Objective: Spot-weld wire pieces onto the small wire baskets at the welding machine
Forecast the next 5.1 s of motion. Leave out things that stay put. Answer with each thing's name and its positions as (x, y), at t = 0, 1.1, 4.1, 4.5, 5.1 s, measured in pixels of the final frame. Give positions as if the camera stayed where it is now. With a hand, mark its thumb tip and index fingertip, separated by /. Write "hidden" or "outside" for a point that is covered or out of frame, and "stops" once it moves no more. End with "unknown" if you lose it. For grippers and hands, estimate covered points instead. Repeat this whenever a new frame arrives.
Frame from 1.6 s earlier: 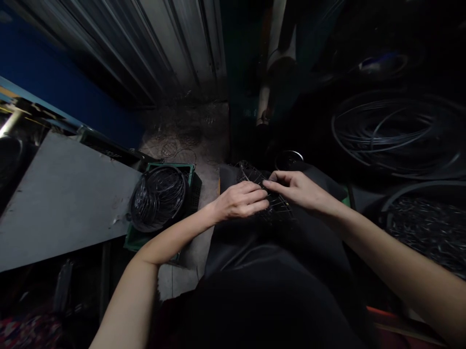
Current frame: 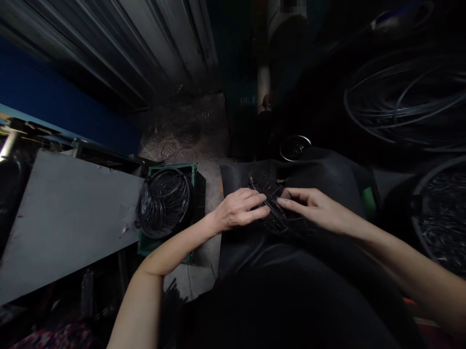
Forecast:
wire basket frame with petal loops: (271, 201) (271, 199) (283, 193) (284, 198) (286, 192)
left hand: (264, 211)/(266, 209) (272, 218)/(274, 221) (253, 184)/(250, 180) (229, 170)/(250, 164) (240, 180)/(244, 171)

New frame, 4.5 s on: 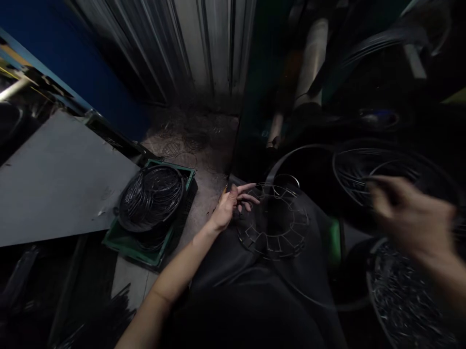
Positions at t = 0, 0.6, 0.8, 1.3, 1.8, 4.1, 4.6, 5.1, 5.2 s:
round wire grate with parallel bars: hidden hidden hidden hidden hidden hidden (149, 200) (259, 175) (296, 210)
left hand: (235, 183)/(252, 184) (236, 195)/(242, 188) (235, 196)/(240, 188) (233, 197)/(238, 189) (237, 196)/(242, 189) (149, 187)/(147, 184) (128, 186)/(128, 189) (206, 201)/(204, 197) (255, 241)/(257, 245)

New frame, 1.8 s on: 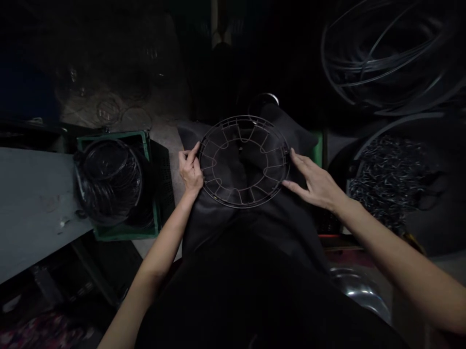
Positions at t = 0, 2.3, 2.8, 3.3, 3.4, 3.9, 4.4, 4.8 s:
wire basket frame with petal loops: (244, 163) (247, 164) (247, 164) (247, 164) (247, 164) (254, 170) (254, 171) (249, 170)
plain wire ring: (244, 162) (244, 165) (244, 165) (244, 165) (244, 165) (253, 171) (253, 172) (249, 171)
round wire grate with parallel bars: hidden hidden (99, 199) (140, 131) (243, 184) (247, 173) stops
left hand: (194, 156)/(199, 143) (84, 186)/(81, 182) (52, 196)/(59, 199) (70, 227)/(81, 212) (195, 247)/(201, 249) (199, 163)/(201, 146) (213, 150)/(217, 138) (214, 155)/(212, 139)

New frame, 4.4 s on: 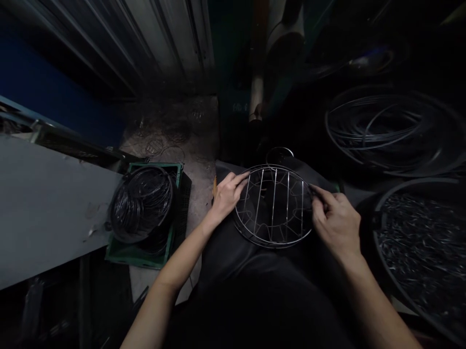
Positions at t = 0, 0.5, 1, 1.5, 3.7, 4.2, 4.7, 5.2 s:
wire basket frame with petal loops: (273, 208) (268, 207) (273, 207) (273, 206) (267, 183) (266, 183) (267, 184) (264, 162)
plain wire ring: (273, 208) (268, 207) (273, 207) (273, 206) (268, 185) (266, 185) (268, 185) (264, 162)
round wire grate with parallel bars: (274, 205) (271, 205) (271, 205) (271, 204) (280, 180) (274, 180) (275, 179) (271, 157)
short bent wire piece: hidden hidden hidden hidden hidden (318, 200) (306, 201) (288, 168)
left hand: (245, 182)/(248, 173) (244, 186)/(244, 174) (243, 187)/(241, 181) (242, 187)/(239, 190) (263, 186)/(275, 153) (261, 193)/(271, 163) (258, 186)/(271, 164) (247, 169)/(261, 144)
right hand: (312, 197)/(307, 186) (311, 208)/(308, 191) unknown

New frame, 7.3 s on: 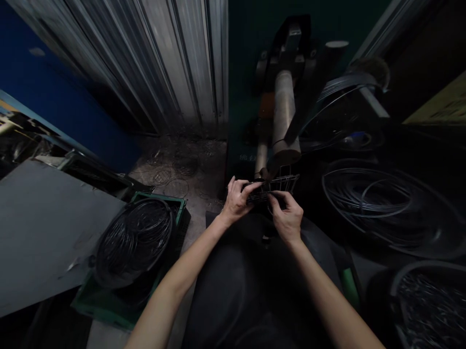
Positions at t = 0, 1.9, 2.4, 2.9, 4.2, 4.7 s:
wire basket frame with petal loops: (269, 188) (269, 199) (286, 234) (276, 235) (274, 194) (271, 190)
round wire grate with parallel bars: (269, 186) (269, 197) (287, 232) (276, 233) (274, 192) (271, 188)
short bent wire piece: (267, 190) (285, 195) hidden hidden hidden hidden
short bent wire piece: hidden hidden hidden outside (272, 195) (268, 192)
left hand: (255, 199)/(258, 183) (250, 208)/(254, 191) (274, 243)/(284, 217) (258, 245)/(255, 218) (250, 206)/(265, 189) (249, 201)/(260, 186)

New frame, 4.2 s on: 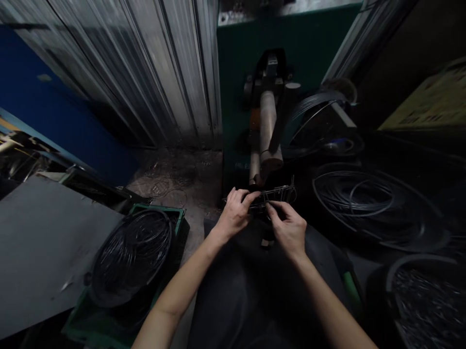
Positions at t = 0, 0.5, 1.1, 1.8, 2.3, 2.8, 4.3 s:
wire basket frame with petal loops: (268, 199) (265, 195) (264, 191) (261, 192) (261, 192) (261, 192) (279, 240)
round wire grate with parallel bars: (268, 197) (265, 193) (264, 189) (261, 191) (261, 191) (261, 191) (280, 238)
left hand: (247, 211)/(259, 194) (246, 207)/(255, 192) (248, 202)/(255, 188) (249, 203)/(253, 190) (246, 202)/(252, 192) (247, 204)/(252, 193) (259, 252)/(263, 221)
right hand: (269, 206)/(267, 204) (264, 203)/(263, 201) (265, 200)/(263, 198) (265, 199)/(264, 198) (265, 201)/(263, 199) (264, 201)/(262, 200) (429, 307)/(432, 314)

